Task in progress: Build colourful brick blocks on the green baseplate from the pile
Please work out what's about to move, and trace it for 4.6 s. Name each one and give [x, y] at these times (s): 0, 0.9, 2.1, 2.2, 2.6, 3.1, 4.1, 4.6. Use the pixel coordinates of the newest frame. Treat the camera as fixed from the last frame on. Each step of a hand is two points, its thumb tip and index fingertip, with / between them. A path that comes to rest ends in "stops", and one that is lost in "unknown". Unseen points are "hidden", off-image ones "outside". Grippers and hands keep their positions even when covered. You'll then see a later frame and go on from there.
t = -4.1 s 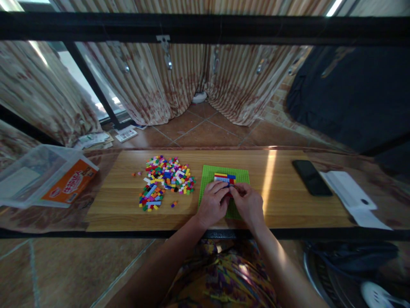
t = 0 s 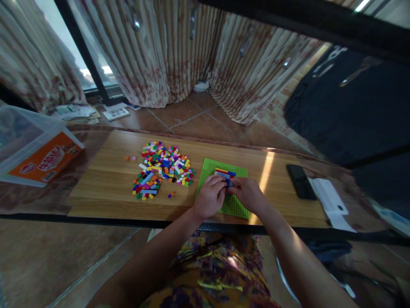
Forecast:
left hand: [224, 189]/[230, 188] [225, 188]/[230, 188] [225, 187]/[229, 187] [225, 187]/[229, 187] [224, 188]/[230, 184] [203, 196]/[210, 189] [204, 198]/[210, 192] [189, 200]/[195, 198]
right hand: [230, 189]/[229, 191] [231, 190]/[229, 189] [228, 179]/[235, 183] [227, 178]/[234, 184] [237, 173]/[240, 184] [246, 147]/[235, 157] [216, 188]/[218, 174] [216, 185]/[213, 175]

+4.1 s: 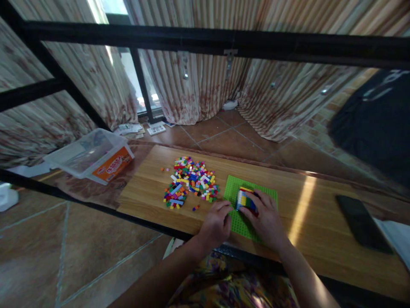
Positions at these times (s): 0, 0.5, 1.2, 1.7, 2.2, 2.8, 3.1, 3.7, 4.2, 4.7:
small white brick: hidden hidden hidden [277, 211] [268, 208] [235, 220] [227, 224] [204, 203] stops
small blue brick: hidden hidden hidden [275, 212] [260, 214] [239, 218] [231, 219] [275, 207] [266, 205] [263, 205]
left hand: [228, 216]/[235, 211] [213, 215]/[219, 215] [203, 216]/[209, 215] [203, 215]/[209, 212] [203, 215]/[209, 212] [217, 223]/[221, 212] [226, 222]/[230, 222] [205, 206]/[205, 204] stops
right hand: [242, 207]/[244, 193] [241, 205]/[239, 193] [199, 189]/[197, 188] [273, 212]/[275, 210] [271, 206]/[265, 204] [239, 220]/[235, 220] [232, 223]/[226, 221] [272, 206]/[271, 206] [268, 205]/[266, 205] [264, 208]/[262, 207]

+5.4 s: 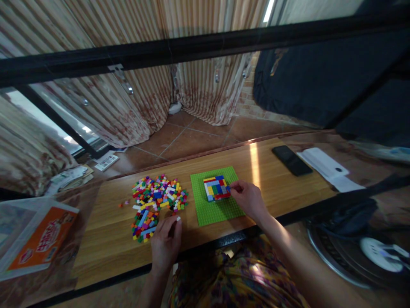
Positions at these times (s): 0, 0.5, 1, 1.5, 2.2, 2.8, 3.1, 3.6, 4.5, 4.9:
small white brick: [179, 218] [179, 218] [178, 219] [179, 218] [179, 218] [178, 218] [175, 217] [172, 218] [167, 222] [167, 222]
small green brick: hidden hidden hidden hidden hidden hidden hidden hidden [194, 198] [216, 190]
left hand: [180, 222]/[180, 219] [180, 222]/[180, 219] [180, 222]/[180, 219] [180, 222]/[180, 219] [180, 222]/[180, 219] [178, 220]/[179, 217] [175, 220]/[177, 215] [181, 212]/[182, 206] [194, 202]/[197, 199] [215, 196]/[218, 191]

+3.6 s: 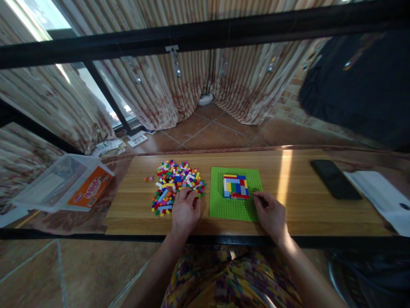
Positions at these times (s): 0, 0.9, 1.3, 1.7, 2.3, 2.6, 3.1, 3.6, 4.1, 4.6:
small green brick: hidden [213, 189] [236, 188] [238, 187] [238, 186] [236, 186] [238, 187] [236, 186] stops
left hand: [196, 199]/[198, 194] [212, 193]/[215, 191] [234, 193]/[238, 189] [239, 191]/[242, 194] [236, 193]/[244, 190] [237, 194]/[242, 196] [240, 195]/[243, 195] [239, 193]/[241, 196] [237, 193]/[242, 198] [237, 201]/[245, 195]

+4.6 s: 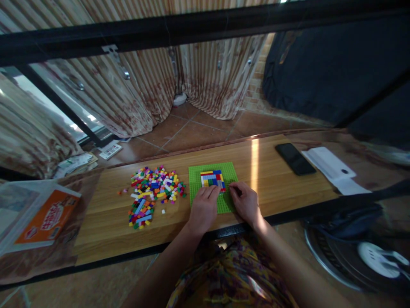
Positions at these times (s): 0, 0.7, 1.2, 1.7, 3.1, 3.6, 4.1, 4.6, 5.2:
left hand: [215, 197]/[223, 189] [214, 203]/[223, 190] [176, 207]/[177, 199] [175, 200]/[175, 198] [211, 187]/[214, 189] [210, 192]/[215, 190] [208, 198]/[215, 189] [165, 214]/[166, 204] [160, 218]/[161, 213]

